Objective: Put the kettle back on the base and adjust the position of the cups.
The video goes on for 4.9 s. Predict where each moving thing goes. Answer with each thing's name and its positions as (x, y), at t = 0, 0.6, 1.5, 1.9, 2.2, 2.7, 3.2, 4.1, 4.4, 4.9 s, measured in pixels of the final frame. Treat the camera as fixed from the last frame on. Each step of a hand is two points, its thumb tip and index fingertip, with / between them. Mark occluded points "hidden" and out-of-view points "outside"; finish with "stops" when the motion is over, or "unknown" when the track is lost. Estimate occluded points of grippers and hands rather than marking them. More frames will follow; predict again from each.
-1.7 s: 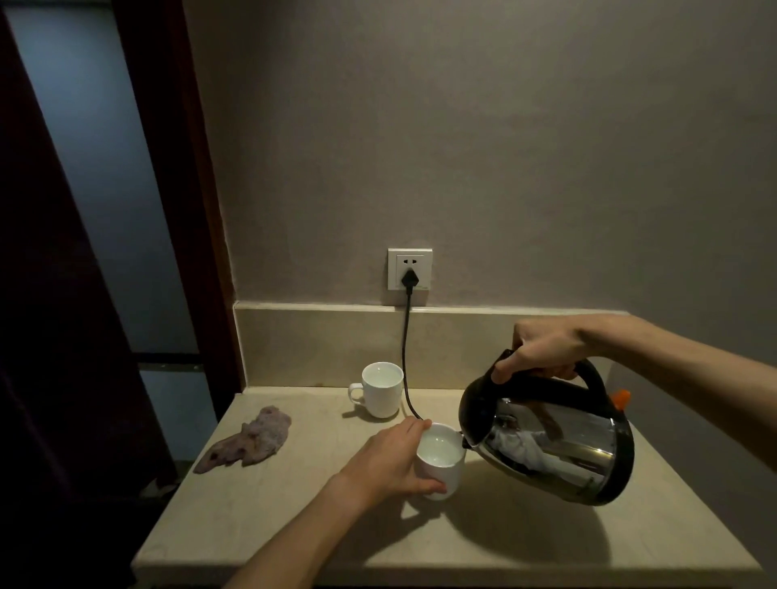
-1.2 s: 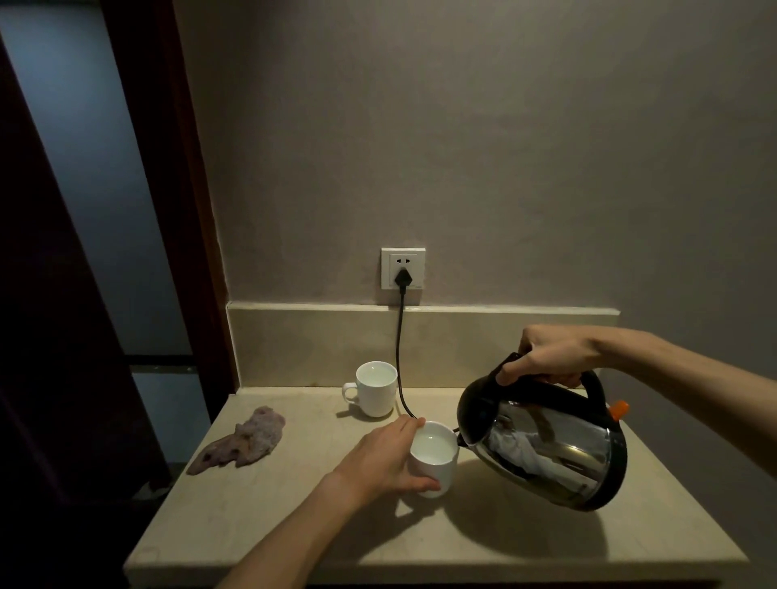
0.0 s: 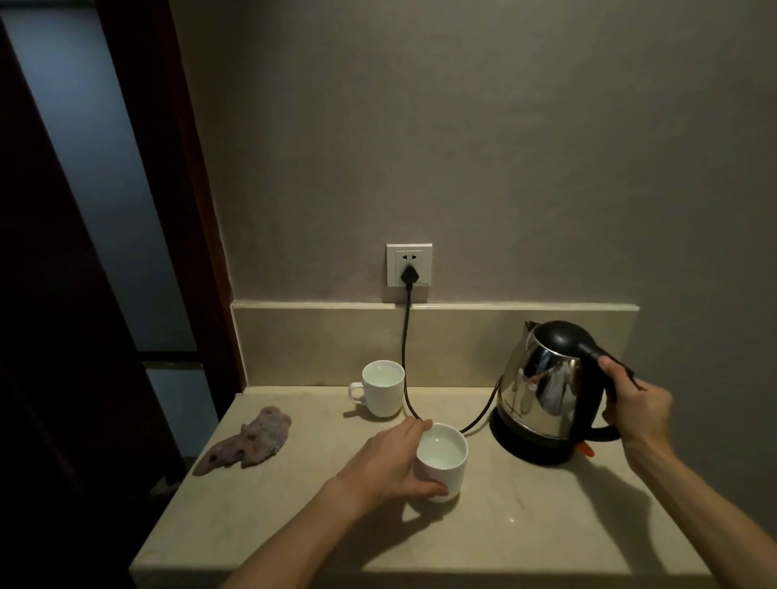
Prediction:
white ceramic cup: (441, 460) (441, 460) (441, 461) (441, 459) (444, 459) (446, 459) (442, 459) (349, 418) (330, 405) (326, 386)
left hand: (448, 485)/(433, 418) (448, 486)/(433, 419) (451, 485)/(437, 423) (450, 487)/(434, 423) (453, 485)/(435, 428) (468, 488)/(438, 440) (463, 485)/(433, 435) (369, 432)/(340, 390) (348, 417)/(317, 381) (342, 403)/(311, 364)
right hand: (603, 361)/(604, 395) (575, 361)/(573, 391) (588, 375)/(585, 411) (588, 370)/(584, 404) (586, 372)/(583, 401) (587, 373)/(579, 401) (583, 371)/(576, 400) (475, 393)/(476, 376) (443, 391)/(448, 376) (431, 392)/(439, 383)

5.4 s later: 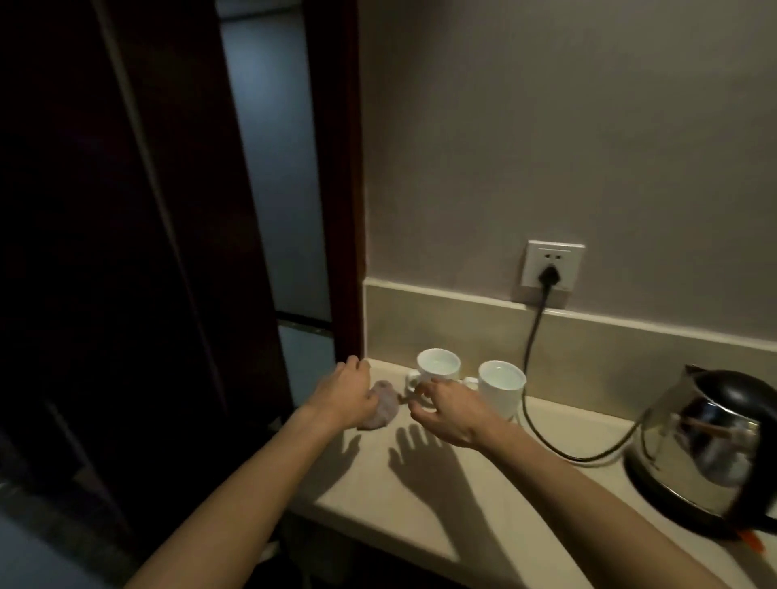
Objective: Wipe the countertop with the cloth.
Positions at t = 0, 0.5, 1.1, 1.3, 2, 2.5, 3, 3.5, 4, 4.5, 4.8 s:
grey-purple cloth: (378, 407) (341, 411) (430, 451) (473, 456) (520, 449) (448, 467) (583, 531) (548, 453) (463, 481) (604, 522) (559, 468)
left hand: (377, 386)/(365, 370) (332, 399)/(321, 386) (432, 460)/(433, 437) (475, 464)/(476, 440) (522, 455)/(522, 446) (451, 470)/(450, 461) (589, 547)/(581, 531) (543, 455)/(541, 454) (464, 493)/(463, 483) (606, 526)/(600, 520) (552, 469)/(546, 466)
right hand: (411, 400)/(417, 395) (351, 404)/(364, 400) (436, 453)/(439, 444) (479, 457)/(479, 447) (528, 455)/(519, 439) (453, 470)/(449, 454) (592, 543)/(580, 512) (551, 458)/(542, 450) (467, 489)/(464, 472) (610, 532)/(597, 509) (560, 476)/(554, 467)

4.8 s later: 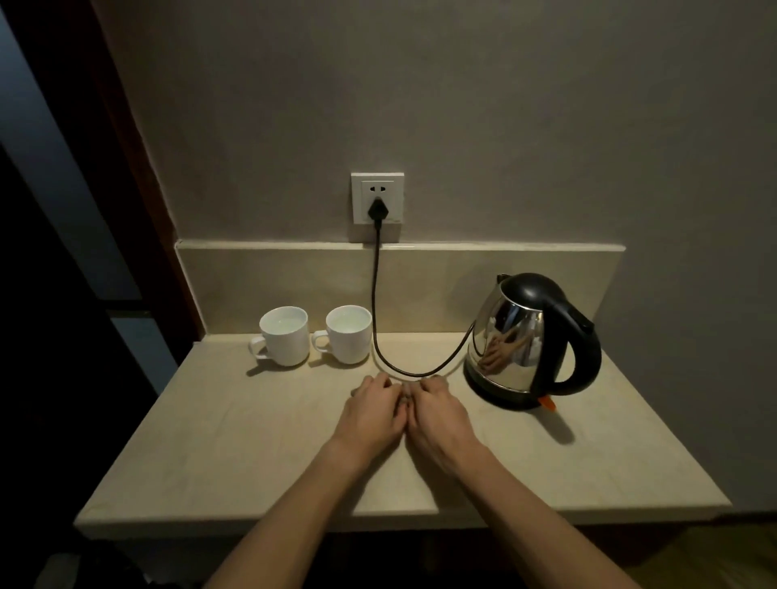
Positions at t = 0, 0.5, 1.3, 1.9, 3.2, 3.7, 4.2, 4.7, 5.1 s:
grey-purple cloth: (406, 395) (310, 445) (405, 397) (369, 477) (369, 447) (422, 396) (326, 416) (438, 417) (395, 389)
left hand: (403, 396)/(400, 395) (314, 461)/(322, 448) (403, 400)/(403, 395) (372, 500)/(378, 479) (371, 461)/(379, 443) (418, 395)/(422, 391) (329, 424)/(335, 417) (436, 418)/(440, 414) (390, 391)/(395, 389)
right hand: (410, 401)/(406, 394) (313, 481)/(315, 455) (408, 401)/(401, 395) (377, 504)/(366, 474) (377, 464)/(368, 439) (426, 395)/(419, 390) (336, 423)/(331, 410) (443, 424)/(436, 404) (397, 389)/(392, 387)

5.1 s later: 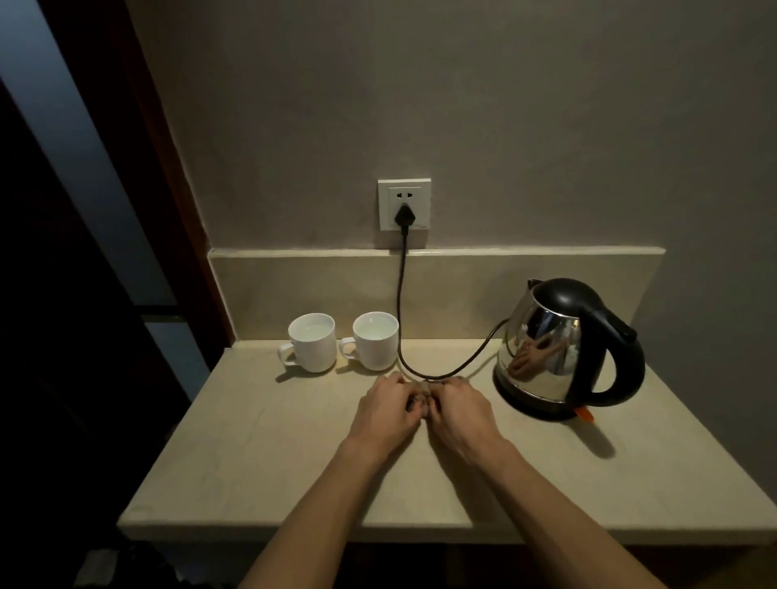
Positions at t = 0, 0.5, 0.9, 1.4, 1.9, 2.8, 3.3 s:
grey-purple cloth: (424, 397) (405, 430) (489, 425) (378, 402) (449, 425) (345, 416) (255, 395)
left hand: (419, 399)/(423, 397) (404, 435)/(409, 426) (486, 424)/(486, 416) (377, 399)/(380, 395) (440, 429)/(445, 420) (344, 417)/(347, 413) (244, 391)/(246, 393)
right hand: (426, 397)/(420, 394) (411, 437)/(402, 420) (494, 430)/(487, 416) (377, 405)/(377, 402) (450, 434)/(442, 414) (346, 419)/(343, 407) (258, 397)/(255, 390)

